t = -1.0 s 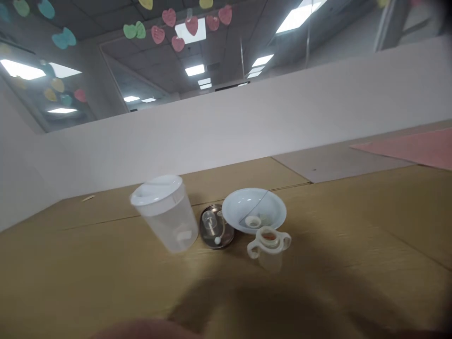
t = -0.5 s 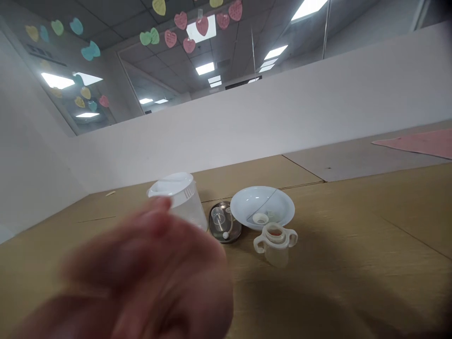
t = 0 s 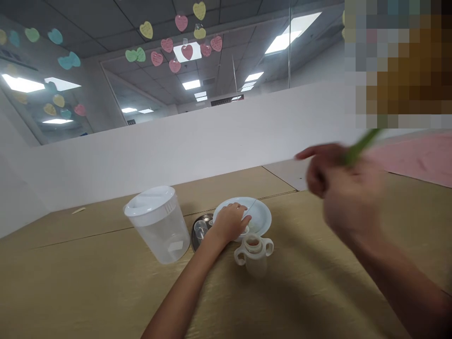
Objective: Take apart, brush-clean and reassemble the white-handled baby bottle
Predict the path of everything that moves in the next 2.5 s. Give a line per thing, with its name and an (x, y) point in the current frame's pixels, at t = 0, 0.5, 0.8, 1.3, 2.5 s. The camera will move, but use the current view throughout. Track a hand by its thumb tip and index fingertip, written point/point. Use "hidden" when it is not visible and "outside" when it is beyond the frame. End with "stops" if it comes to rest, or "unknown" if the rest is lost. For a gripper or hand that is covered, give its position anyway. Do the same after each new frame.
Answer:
yellow sponge brush with green handle: (399, 99) (271, 193) (265, 201) (254, 214) (253, 215)
left hand: (250, 216)/(247, 210) (253, 229)/(250, 225) (251, 226)/(248, 219) (250, 231)/(248, 238) (250, 233)/(246, 242)
right hand: (309, 167)/(291, 171) (278, 209)/(272, 215) (276, 216)/(270, 219) (272, 222)/(267, 222) (272, 223)/(267, 222)

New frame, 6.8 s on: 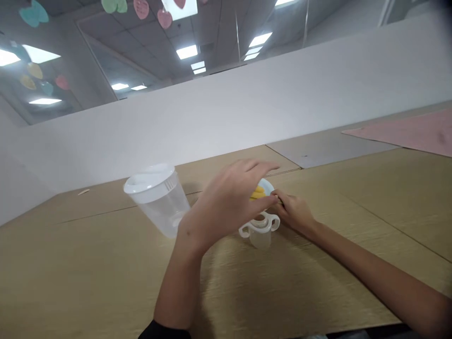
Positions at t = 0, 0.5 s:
left hand: (281, 197)/(286, 172) (272, 211)/(266, 190)

